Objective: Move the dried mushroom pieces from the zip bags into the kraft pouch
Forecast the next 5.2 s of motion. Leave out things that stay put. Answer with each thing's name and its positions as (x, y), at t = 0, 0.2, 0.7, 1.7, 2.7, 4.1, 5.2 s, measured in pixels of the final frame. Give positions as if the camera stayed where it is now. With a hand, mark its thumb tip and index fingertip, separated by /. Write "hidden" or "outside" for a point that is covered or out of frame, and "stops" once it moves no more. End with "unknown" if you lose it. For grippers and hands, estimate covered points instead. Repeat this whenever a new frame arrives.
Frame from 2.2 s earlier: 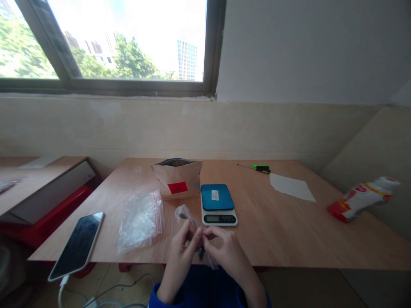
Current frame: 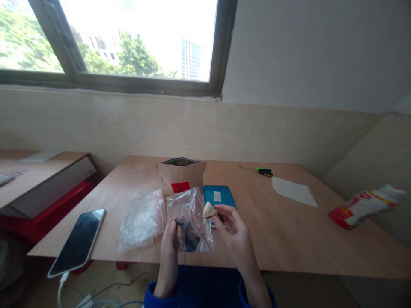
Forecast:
clear zip bag with red seal and white label: (188, 221) (177, 218) (172, 219) (174, 219) (172, 217) (172, 217) (168, 218)
pale triangular dried mushroom piece: (209, 210) (205, 172) hidden hidden hidden hidden hidden
left hand: (172, 222)/(178, 219) (158, 221)/(168, 217) (152, 222)/(160, 217) (160, 222)/(164, 218) (153, 221)/(165, 217) (155, 223)/(163, 216) (149, 223)/(161, 219)
right hand: (214, 214)/(214, 207) (207, 177)/(209, 169) (183, 171)/(179, 167) (178, 246)/(173, 226) (191, 171)/(191, 164) (173, 220)/(175, 219) (190, 166)/(185, 167)

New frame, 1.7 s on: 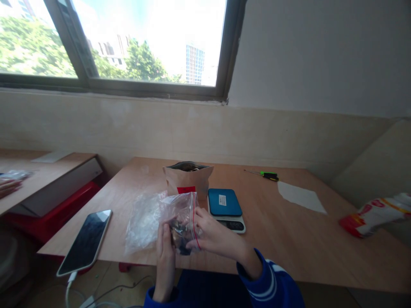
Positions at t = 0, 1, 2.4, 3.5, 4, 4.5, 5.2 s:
left hand: (167, 225)/(170, 221) (160, 224)/(171, 219) (162, 226)/(169, 219) (156, 226)/(167, 222) (155, 226)/(165, 220) (164, 223)/(170, 216) (166, 221)/(172, 211)
right hand: (185, 250)/(180, 229) (199, 175)/(199, 167) (180, 223)/(183, 222) (197, 169)/(192, 170) (187, 214)/(182, 216) (183, 229)/(175, 235) (189, 223)/(185, 222)

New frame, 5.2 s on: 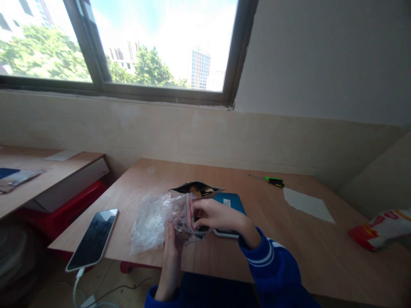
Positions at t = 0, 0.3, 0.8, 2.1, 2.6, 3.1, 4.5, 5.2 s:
clear zip bag with red seal and white label: (182, 218) (189, 211) (191, 211) (192, 211) (188, 214) (193, 214) hidden (154, 220)
tan and dark dried mushroom piece: hidden hidden (188, 226) (190, 228) (190, 226) (205, 180) hidden hidden
left hand: (172, 223)/(178, 212) (173, 216)/(183, 204) (173, 213)/(189, 203) (176, 213)/(189, 203) (178, 215)/(185, 203) (177, 214)/(188, 202) unknown
right hand: (195, 226)/(192, 224) (196, 211)/(193, 205) (215, 177)/(219, 172) (212, 190)/(204, 190) (191, 225)/(192, 225) (209, 184)/(208, 178) (203, 197)/(198, 195) (204, 193)/(201, 188)

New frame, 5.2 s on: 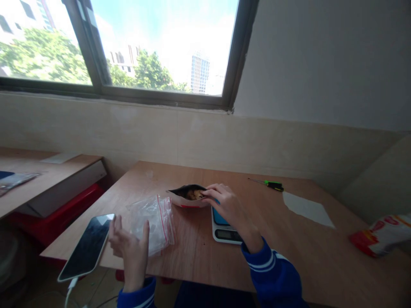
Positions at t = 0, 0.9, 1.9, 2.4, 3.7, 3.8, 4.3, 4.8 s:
kraft paper pouch with red label: (191, 197) (192, 183) (189, 201) (187, 198) stops
left hand: (148, 219)/(121, 214) (166, 236)/(165, 223) (164, 235)/(162, 223) (164, 237)/(165, 225) (166, 238)/(166, 225) (166, 238)/(165, 225) (159, 229)/(162, 224) (179, 236)/(180, 229)
right hand: (204, 198)/(200, 193) (202, 173)/(203, 167) (204, 208)/(207, 191) (209, 213)/(202, 201) (276, 249)/(270, 248) (276, 250)/(269, 248) (271, 248)/(264, 246) (196, 229)/(195, 222)

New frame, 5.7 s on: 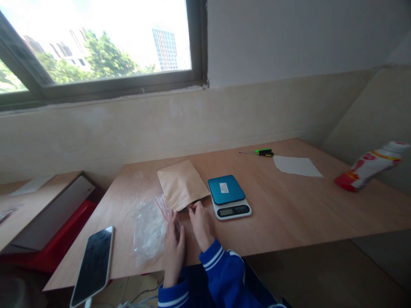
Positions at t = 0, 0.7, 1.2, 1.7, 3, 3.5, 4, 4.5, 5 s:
curled orange-brown dried mushroom piece: hidden (230, 195) (230, 195) (230, 195) (230, 195) (248, 194) (266, 193) (268, 195) (270, 198)
left hand: (182, 226)/(177, 211) (182, 226)/(177, 211) (179, 221)/(175, 210) (183, 210)/(179, 198) (177, 199)/(179, 189) stops
right hand: (192, 208)/(193, 209) (236, 194)/(237, 194) (232, 228)/(227, 231) (239, 223)/(232, 217) (191, 211)/(185, 205) (217, 201)/(211, 199) (265, 194)/(263, 189) (263, 196)/(256, 189) (186, 204)/(181, 198)

